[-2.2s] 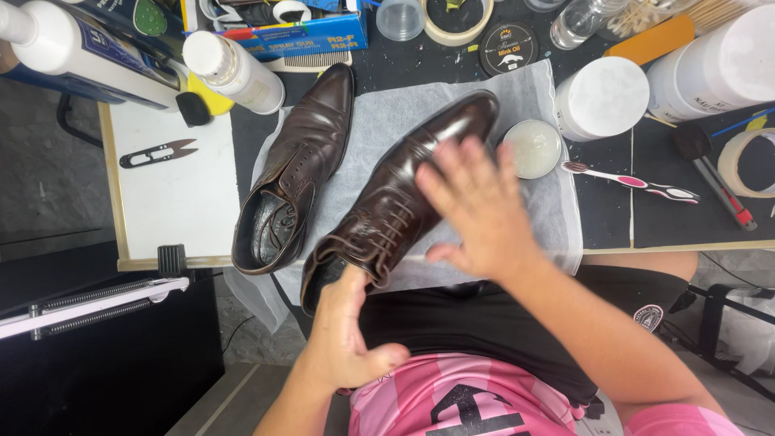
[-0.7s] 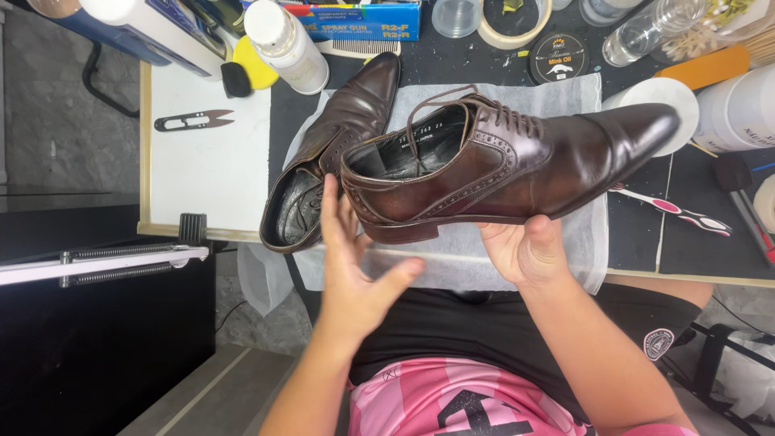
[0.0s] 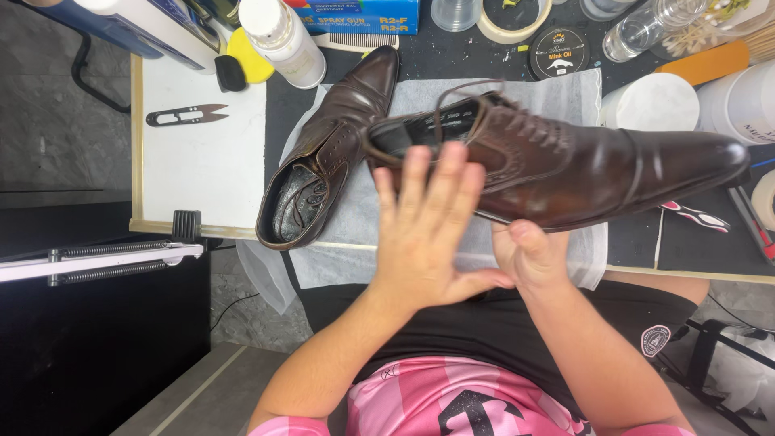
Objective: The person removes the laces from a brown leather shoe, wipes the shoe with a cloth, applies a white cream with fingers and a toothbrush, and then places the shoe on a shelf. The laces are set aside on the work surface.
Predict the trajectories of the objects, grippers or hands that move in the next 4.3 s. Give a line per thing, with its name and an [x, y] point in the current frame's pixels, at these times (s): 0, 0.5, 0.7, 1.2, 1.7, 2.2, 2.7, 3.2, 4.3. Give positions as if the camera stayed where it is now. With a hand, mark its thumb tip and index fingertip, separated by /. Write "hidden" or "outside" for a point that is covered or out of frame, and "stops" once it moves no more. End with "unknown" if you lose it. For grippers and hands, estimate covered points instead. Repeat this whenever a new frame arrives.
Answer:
brown leather shoe with laces: [551, 163] [514, 161] [497, 160] [455, 152] [433, 133] [437, 135] [434, 131] [418, 153] [445, 185]
left hand: [514, 276]/[469, 159] [450, 289]/[447, 188] [404, 275]/[363, 189] [415, 249]/[406, 200] [407, 243]/[388, 202] [426, 242]/[402, 196] [399, 251]/[384, 194] [380, 253]/[366, 197] [408, 260]/[425, 254]
right hand: [514, 225]/[531, 157] [522, 207]/[508, 152] [514, 207]/[491, 164] [513, 188]/[478, 208] [381, 315]/[370, 213] [386, 266]/[423, 167] [380, 284]/[402, 193] [397, 324]/[390, 235] [446, 253]/[437, 164]

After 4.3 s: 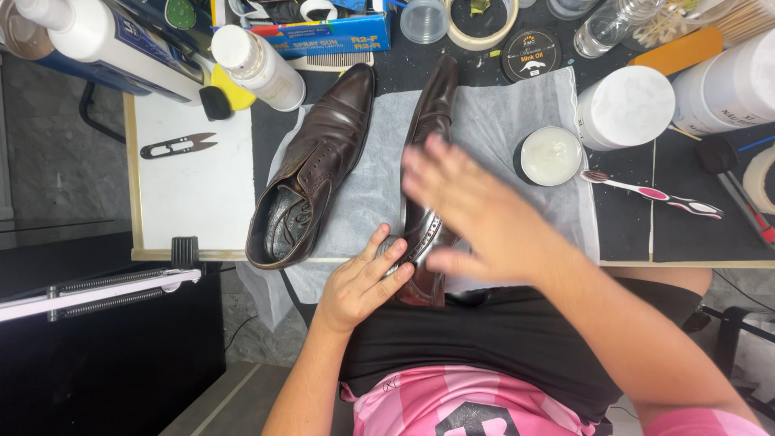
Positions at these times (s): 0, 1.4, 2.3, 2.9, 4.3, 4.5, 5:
brown leather shoe with laces: [426, 194] [436, 175] [450, 166] [461, 203] [465, 194] [444, 205] [434, 200]
left hand: [396, 270]/[411, 263] [394, 247]/[399, 237] [394, 241]/[399, 228] [403, 276]/[406, 276] [403, 282]/[409, 277] [397, 287]/[372, 261] [369, 297]/[355, 240]
right hand: [427, 261]/[411, 176] [456, 275]/[444, 221] [449, 315]/[430, 276] [493, 250]/[461, 185] [501, 217]/[469, 178] [596, 184]/[558, 141] [605, 185]/[621, 94]

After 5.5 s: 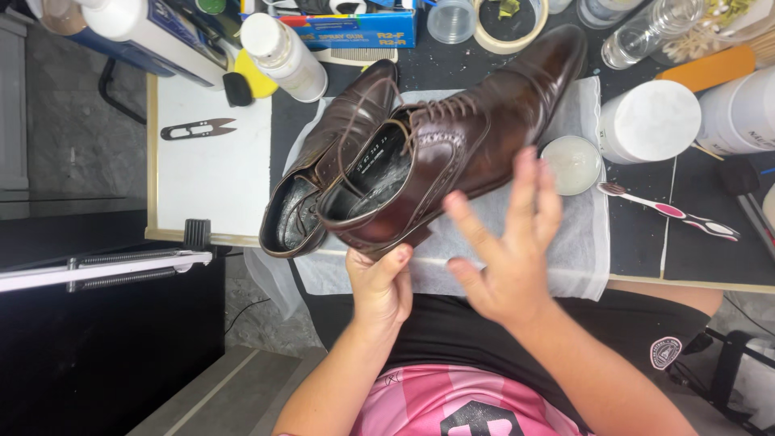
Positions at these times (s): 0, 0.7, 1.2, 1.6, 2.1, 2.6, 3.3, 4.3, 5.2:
brown leather shoe with laces: [448, 143] [453, 133] [725, 64] outside outside outside hidden hidden hidden
brown leather shoe, unlaced: [321, 151] [321, 151] [321, 151] [321, 151] [321, 151] [321, 151] [321, 151] [321, 151] [372, 108]
left hand: [407, 247]/[387, 212] [438, 241]/[383, 185] [621, 217]/[558, 100] outside outside outside outside [629, 204]/[611, 232] [373, 153]/[365, 138]
right hand: [447, 260]/[448, 200] [431, 307]/[431, 253] [609, 272]/[638, 258] [643, 238]/[662, 222] [632, 257]/[654, 241] [637, 241]/[649, 235] [662, 237]/[679, 221] [680, 243]/[684, 247] [494, 221]/[503, 210]

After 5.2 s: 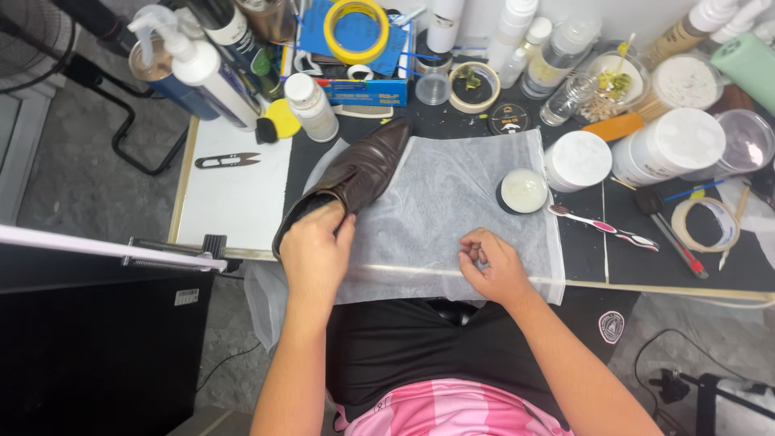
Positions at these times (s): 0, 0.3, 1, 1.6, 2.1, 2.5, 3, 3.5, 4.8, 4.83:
brown leather shoe, unlaced: [345, 184] [398, 239] [300, 240] [350, 264] [335, 248] [325, 237] [360, 235] [372, 254] [397, 248] [400, 248]
thin white cloth: [424, 218] [463, 269] [451, 251] [456, 267] [451, 254] [454, 247] [461, 259] [452, 259] [414, 247] [412, 247]
brown shoelace: hidden hidden hidden [277, 280] hidden hidden hidden hidden [392, 296] [392, 296]
left hand: [352, 216]/[344, 207] [388, 291]/[389, 275] [283, 290]/[273, 276] [315, 305]/[312, 286] [319, 278]/[314, 265] [315, 265]/[308, 253] [353, 268]/[347, 248] [369, 284]/[364, 265] [288, 211]/[284, 212] [287, 211]/[282, 213]
right hand: [462, 255]/[465, 244] [469, 251]/[495, 203] [375, 275]/[359, 237] [379, 186]/[365, 178] [428, 232]/[433, 193] [408, 319]/[392, 274] [356, 288]/[363, 283] [363, 315]/[353, 288] [414, 310]/[410, 294] [418, 310]/[413, 294]

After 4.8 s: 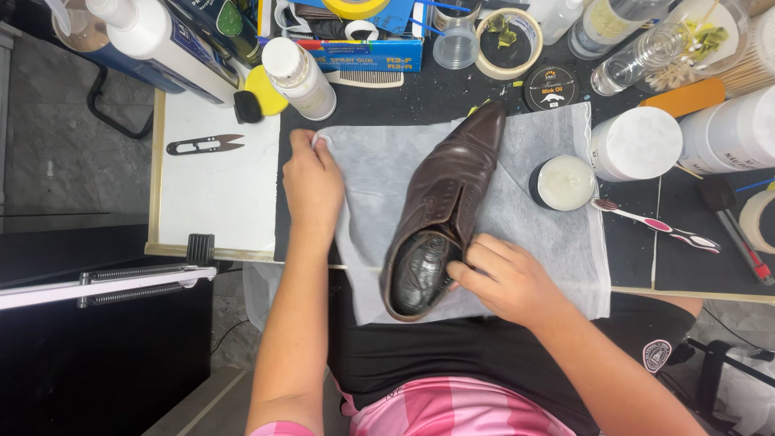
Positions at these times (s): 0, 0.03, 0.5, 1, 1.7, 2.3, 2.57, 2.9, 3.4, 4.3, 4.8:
brown leather shoe, unlaced: [442, 208] [445, 209] [444, 211] [444, 211] [444, 211] [444, 211] [444, 211] [444, 211] [444, 211] [447, 191] [447, 197]
thin white cloth: [460, 212] [459, 211] [411, 210] [402, 213] stops
small white capped bottle: [299, 79] [299, 79] [299, 79] [288, 73] [289, 141] [312, 126] stops
left hand: [320, 136]/[315, 136] [319, 136]/[313, 136] [295, 136]/[280, 140] [295, 155]/[291, 135] [276, 160]/[269, 132] [339, 180]/[276, 166] [325, 165]/[269, 154] [323, 165]/[273, 152] [318, 156]/[298, 160] [442, 259]/[442, 253] [434, 263]/[435, 249]
right hand: [452, 284]/[454, 267] [456, 284]/[457, 268] [473, 286]/[466, 256] [299, 119]/[292, 16] [317, 170]/[268, 70] [516, 231]/[522, 219] [474, 264]/[481, 234] [480, 264]/[484, 237] [487, 257]/[492, 235] [467, 237]/[464, 225] [466, 230]/[467, 221]

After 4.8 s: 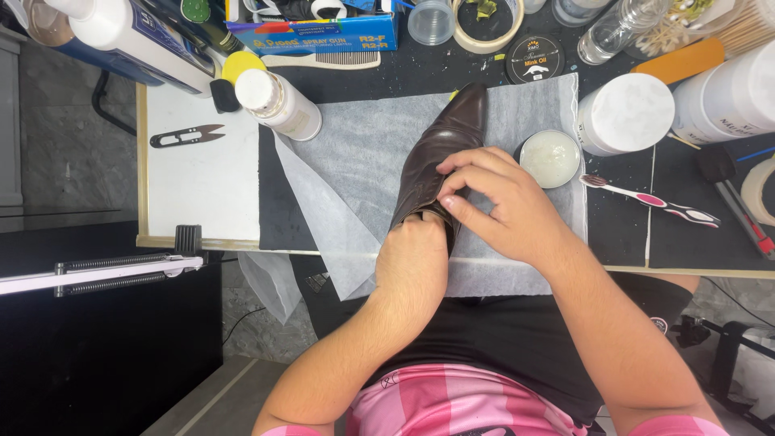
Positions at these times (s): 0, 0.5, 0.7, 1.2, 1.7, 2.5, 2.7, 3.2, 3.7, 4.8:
brown leather shoe, unlaced: [431, 172] [423, 190] [425, 185] [434, 177] [452, 173] [447, 184] [440, 186] [461, 174] [491, 203] [494, 194]
thin white cloth: [387, 188] [387, 188] [387, 188] [387, 188] [387, 188] [387, 188] [387, 188] [387, 188] [387, 188] [425, 185]
brown shoelace: hidden [353, 189] [370, 162] [385, 156] stops
left hand: [424, 241]/[425, 227] [350, 168]/[342, 161] [383, 138]/[381, 129] [393, 136]/[403, 125] [419, 83]/[439, 57] [423, 71]/[436, 72] [423, 73]/[435, 75] [401, 72]/[410, 57] [438, 93]/[430, 98] [406, 195]/[392, 190]
right hand: [447, 203]/[449, 193] [435, 230]/[431, 192] [436, 208]/[428, 184] [455, 176]/[442, 154] [486, 169]/[489, 149] [491, 148]/[491, 138] [483, 141]/[485, 137] [519, 179]/[507, 152] [531, 210]/[528, 182] [540, 204]/[543, 174]

